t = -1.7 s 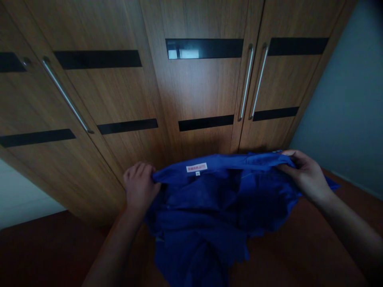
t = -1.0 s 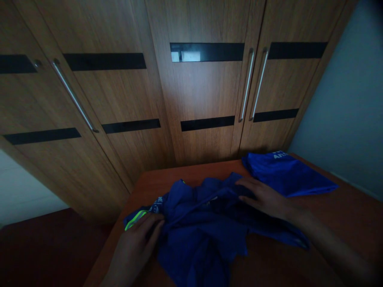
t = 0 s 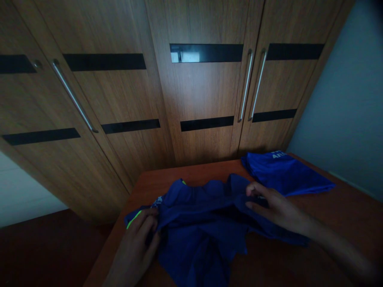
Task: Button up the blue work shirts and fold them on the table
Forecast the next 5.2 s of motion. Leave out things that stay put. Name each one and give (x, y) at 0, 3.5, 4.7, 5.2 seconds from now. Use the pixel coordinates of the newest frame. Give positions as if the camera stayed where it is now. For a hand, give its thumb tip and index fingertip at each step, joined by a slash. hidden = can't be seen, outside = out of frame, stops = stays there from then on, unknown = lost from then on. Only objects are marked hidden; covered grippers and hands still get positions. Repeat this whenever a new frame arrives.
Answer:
blue work shirt with green stripe: (206, 223) (206, 211) (209, 213) (209, 216)
left hand: (159, 230)/(158, 230) (152, 201)/(156, 195) (185, 239)/(190, 212) (186, 235)/(196, 217)
right hand: (249, 204)/(248, 199) (274, 210)/(271, 210) (234, 221)/(227, 202) (225, 252)/(215, 236)

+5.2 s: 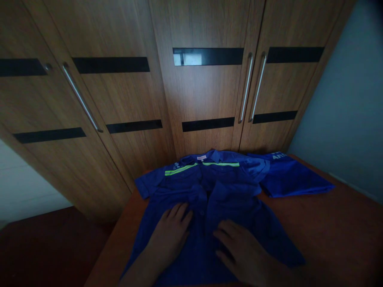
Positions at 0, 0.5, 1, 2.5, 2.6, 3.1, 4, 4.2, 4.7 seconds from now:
left hand: (186, 231)/(195, 215) (206, 285)/(215, 259) (208, 230)/(210, 238) (210, 236)/(209, 252) (211, 237)/(210, 250) (210, 240)/(211, 250) (208, 237)/(210, 257) (210, 239)/(210, 259) (220, 259)/(224, 266)
right hand: (223, 248)/(214, 233) (216, 228)/(211, 228) (213, 243)/(210, 241) (213, 228)/(210, 233) (212, 231)/(208, 235) (214, 238)/(212, 242) (212, 232)/(214, 239) (212, 235)/(216, 242) (205, 230)/(211, 230)

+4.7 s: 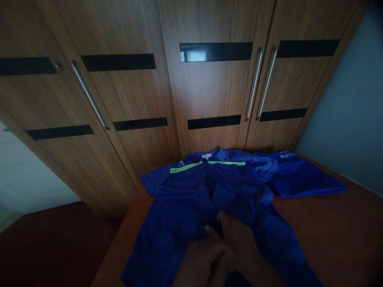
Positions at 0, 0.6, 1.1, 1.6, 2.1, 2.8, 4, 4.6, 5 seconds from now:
left hand: (230, 256)/(234, 263) (206, 224)/(210, 222) (213, 215)/(211, 215) (211, 221)/(214, 219) (214, 216)/(214, 215) (215, 219)/(218, 219) (214, 220)/(215, 219) (211, 220)/(212, 222) (210, 195)/(211, 194)
right hand: (212, 227)/(218, 228) (225, 224)/(223, 228) (230, 222)/(224, 209) (232, 226)/(225, 214) (230, 227)/(224, 214) (223, 220)/(217, 216) (219, 212)/(220, 220) (223, 209)/(226, 215) (216, 201)/(215, 199)

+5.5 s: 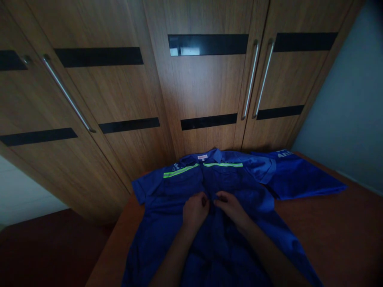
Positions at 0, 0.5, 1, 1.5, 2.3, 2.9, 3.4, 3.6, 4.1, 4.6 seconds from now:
left hand: (209, 201)/(208, 202) (209, 202)/(211, 204) (205, 195)/(205, 196) (209, 199)/(209, 199) (205, 209)/(208, 208) (207, 196)/(207, 196) (211, 196)/(209, 197) (210, 197)/(211, 194) (207, 198)/(210, 197) (207, 195)/(207, 196)
right hand: (216, 202)/(214, 201) (216, 199)/(212, 196) (214, 198)/(209, 196) (214, 199)/(210, 196) (213, 200)/(210, 200) (214, 199)/(210, 197) (214, 198)/(211, 196) (214, 198)/(211, 195) (212, 200)/(212, 195) (208, 205)/(207, 194)

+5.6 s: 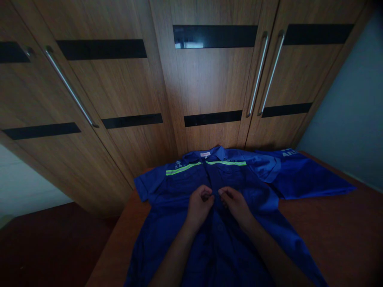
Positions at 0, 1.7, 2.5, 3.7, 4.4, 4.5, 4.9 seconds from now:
blue work shirt with green stripe: (215, 217) (213, 210) stops
left hand: (215, 198)/(213, 196) (206, 181)/(207, 180) (204, 170)/(203, 176) (210, 175)/(210, 175) (207, 171)/(206, 173) (207, 172)/(206, 173) (210, 177)/(209, 174)

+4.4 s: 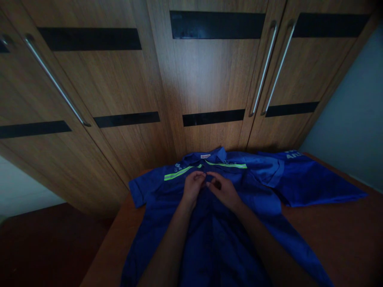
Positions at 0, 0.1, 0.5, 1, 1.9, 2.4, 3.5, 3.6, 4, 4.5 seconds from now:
left hand: (207, 175)/(206, 176) (207, 176)/(206, 177) (210, 181)/(209, 178) (207, 181)/(209, 178) (206, 185)/(208, 187) (207, 188)/(210, 186) (207, 174)/(205, 174) (207, 172)/(205, 173) (210, 170)/(207, 170) (210, 170)/(209, 168)
right hand: (208, 184)/(206, 175) (211, 180)/(207, 175) (213, 177)/(213, 180) (214, 180)/(217, 186) (207, 180)/(209, 178) (211, 187)/(211, 187) (215, 176)/(214, 175) (217, 175)/(214, 171) (221, 175)/(216, 166) (214, 181)/(213, 168)

